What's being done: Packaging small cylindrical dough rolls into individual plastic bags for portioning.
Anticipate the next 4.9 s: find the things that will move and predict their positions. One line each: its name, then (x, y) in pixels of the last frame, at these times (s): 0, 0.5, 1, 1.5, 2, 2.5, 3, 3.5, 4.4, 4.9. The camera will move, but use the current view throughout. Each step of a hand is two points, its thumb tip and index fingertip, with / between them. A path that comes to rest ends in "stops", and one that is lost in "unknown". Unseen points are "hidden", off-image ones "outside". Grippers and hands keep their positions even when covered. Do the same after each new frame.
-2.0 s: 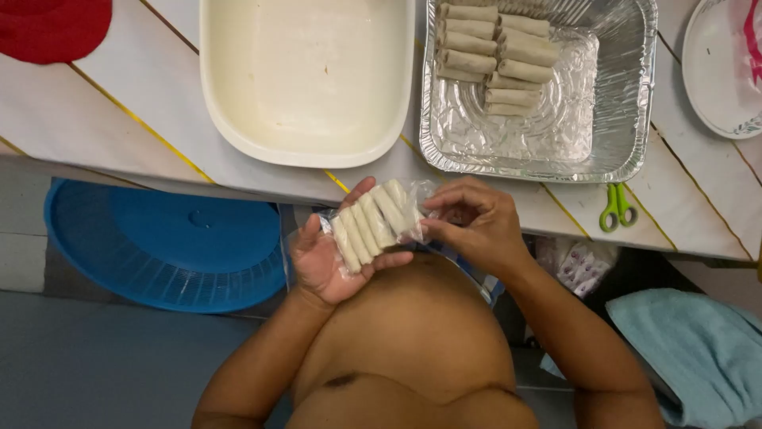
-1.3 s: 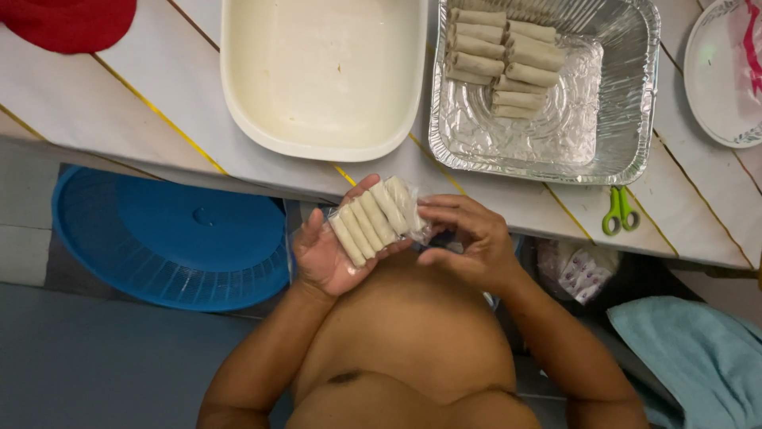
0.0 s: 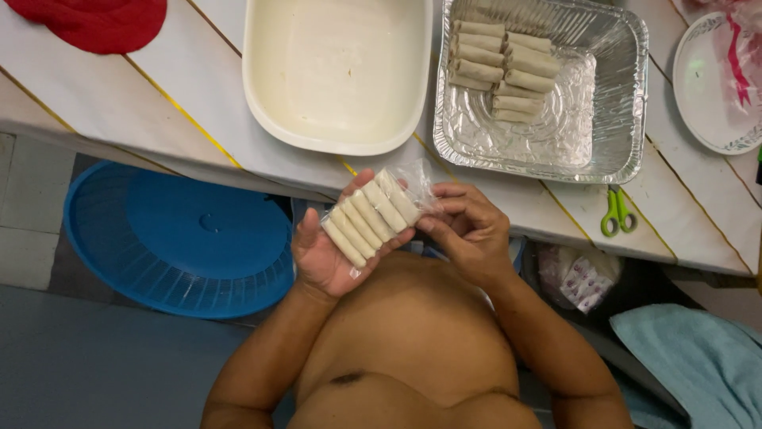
clear plastic bag of dough rolls: (373, 216) (371, 218) (374, 196) (391, 199) (395, 200) (397, 203) (394, 205) (387, 207) (427, 205) (430, 228)
left hand: (306, 211)/(367, 168) (300, 215)/(365, 164) (296, 185)/(380, 132) (313, 182)/(400, 138) (330, 174)/(409, 146) (329, 174)/(409, 150) (325, 178)/(408, 152) (321, 181)/(396, 156) (383, 200)/(404, 181) (415, 223)/(418, 190)
right hand: (421, 219)/(431, 209) (431, 223)/(441, 215) (441, 215)/(449, 179) (457, 194)/(465, 194) (446, 206)/(458, 186) (414, 215)/(449, 178) (407, 213)/(443, 177) (434, 219)/(446, 202) (473, 197)/(474, 198) (471, 197)/(471, 200)

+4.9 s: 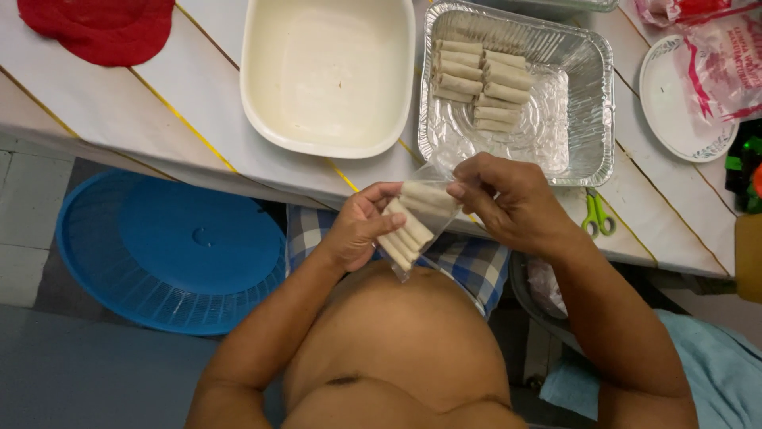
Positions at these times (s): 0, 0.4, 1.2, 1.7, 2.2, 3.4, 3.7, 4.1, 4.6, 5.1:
clear plastic bag of dough rolls: (417, 219) (413, 224) (408, 227) (407, 228) (415, 203) (422, 164) (423, 158) (422, 156) (429, 160) (431, 156)
left hand: (403, 218)/(406, 188) (407, 222)/(406, 201) (405, 225)/(411, 198) (404, 217)/(410, 193) (412, 195)/(409, 167) (435, 133)/(435, 133) (433, 126)/(431, 129) (433, 116)/(431, 117) (441, 131)/(432, 127) (436, 118)/(429, 119)
right hand: (452, 184)/(453, 187) (460, 197)/(459, 200) (450, 232)/(452, 212) (444, 219)/(444, 210) (450, 197)/(453, 188) (445, 158)/(455, 152) (448, 155)/(454, 150) (452, 134)/(452, 145) (456, 124)/(450, 132) (413, 195)/(468, 116)

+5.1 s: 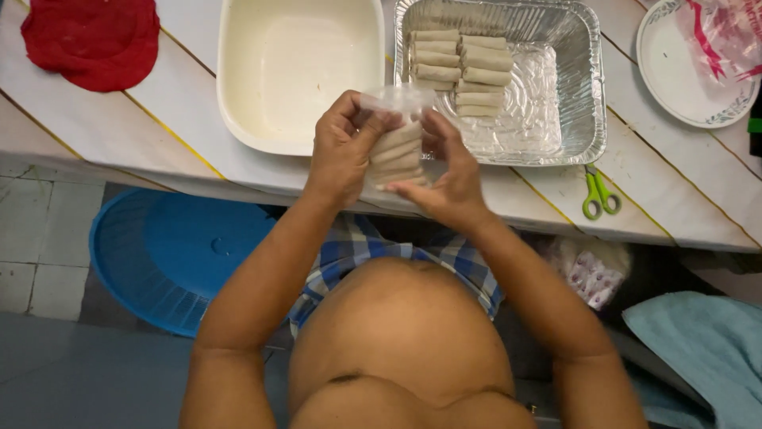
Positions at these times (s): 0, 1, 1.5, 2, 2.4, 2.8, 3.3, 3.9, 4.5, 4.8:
clear plastic bag of dough rolls: (396, 149) (373, 177) (353, 192) (348, 189) (346, 190) (368, 184) (383, 187) (437, 157) (405, 162) (397, 159)
left hand: (394, 111)/(388, 112) (324, 164)/(329, 150) (314, 190)/(315, 189) (311, 184)/(310, 189) (306, 187)/(302, 191) (339, 178)/(341, 185) (386, 160)/(381, 158) (385, 170)/(407, 132) (393, 169)/(391, 146) (389, 167)/(375, 129)
right hand: (386, 189)/(430, 105) (373, 209)/(395, 158) (360, 231)/(361, 159) (356, 226)/(348, 164) (352, 219)/(351, 170) (357, 216)/(364, 154) (397, 173)/(404, 169) (502, 116)/(479, 128) (430, 132)/(448, 117) (437, 125)/(443, 123)

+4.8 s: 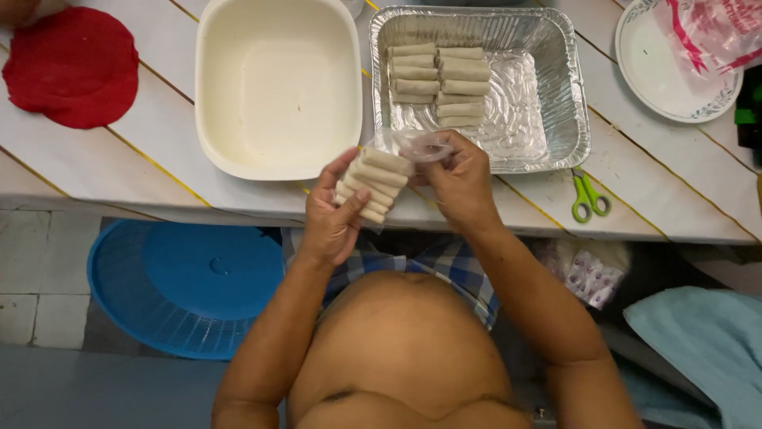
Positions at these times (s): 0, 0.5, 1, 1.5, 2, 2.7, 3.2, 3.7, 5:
clear plastic bag of dough rolls: (375, 181) (373, 185) (374, 199) (370, 205) (364, 204) (361, 209) (352, 215) (353, 210) (355, 222)
left hand: (368, 190)/(353, 152) (375, 194)/(353, 153) (359, 204)/(352, 164) (352, 226)/(356, 180) (358, 198)/(350, 181) (354, 206)/(348, 177) (345, 209)/(343, 181) (344, 201)/(344, 178) (312, 215)/(353, 174)
right hand: (411, 147)/(417, 144) (412, 156)/(410, 157) (399, 154)/(402, 154) (402, 148)/(408, 139) (378, 209)/(394, 159) (391, 168)/(401, 166) (418, 155)/(422, 149) (438, 153)/(432, 173) (417, 173)/(407, 137)

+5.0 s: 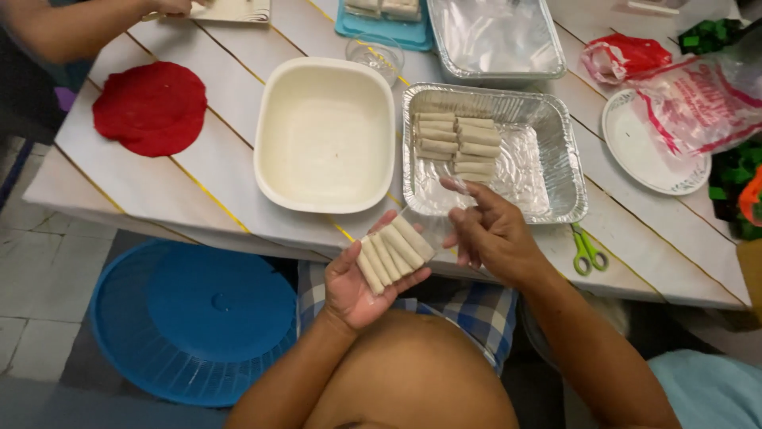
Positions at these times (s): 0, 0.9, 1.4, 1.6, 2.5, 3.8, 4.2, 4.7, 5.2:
clear plastic bag of dough rolls: (394, 251) (373, 239) (375, 242) (364, 243) (376, 244) (376, 255) (375, 256) (385, 260) (389, 261)
left hand: (357, 243)/(391, 212) (338, 231)/(372, 202) (343, 234)/(375, 208) (334, 236)/(365, 209) (359, 241)/(374, 214) (379, 259)/(375, 231) (385, 258)/(374, 238) (388, 257)/(383, 236) (386, 258)/(384, 238)
right hand: (454, 212)/(445, 183) (465, 243)/(459, 214) (453, 260)/(444, 217) (469, 235)/(462, 218) (465, 219)/(474, 193) (399, 254)/(406, 217) (407, 258)/(415, 258) (397, 265)/(410, 243) (393, 262)/(406, 232)

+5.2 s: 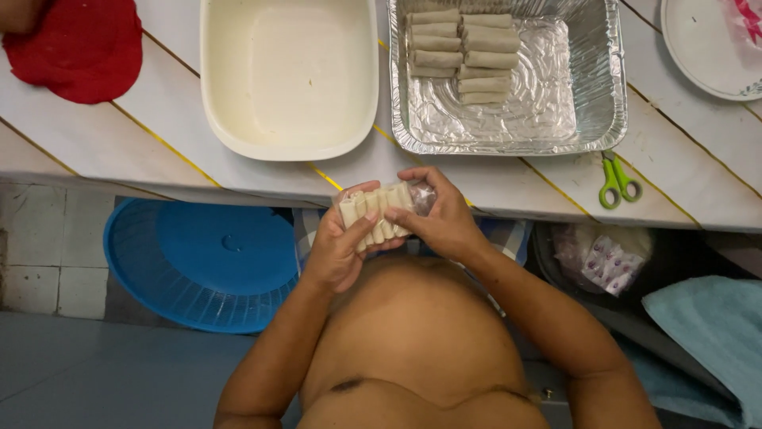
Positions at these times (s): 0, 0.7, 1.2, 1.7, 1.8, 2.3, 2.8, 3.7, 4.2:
clear plastic bag of dough rolls: (379, 213) (383, 216) (392, 234) (413, 260) (416, 264) (426, 252) (424, 250) (432, 238) (495, 210)
left hand: (374, 212)/(373, 186) (354, 208)/(376, 184) (355, 219)/(370, 216) (406, 247)/(421, 216) (410, 249)/(431, 220) (412, 230)/(420, 218) (411, 231)/(413, 216) (430, 213)/(421, 195) (478, 204)/(458, 174)
right hand: (383, 215)/(399, 177) (413, 194)/(418, 193) (422, 195)/(425, 213) (428, 210)/(436, 215) (433, 213)/(441, 216) (451, 191)/(446, 165) (430, 205)/(423, 196) (483, 222)/(436, 198) (541, 175)/(524, 169)

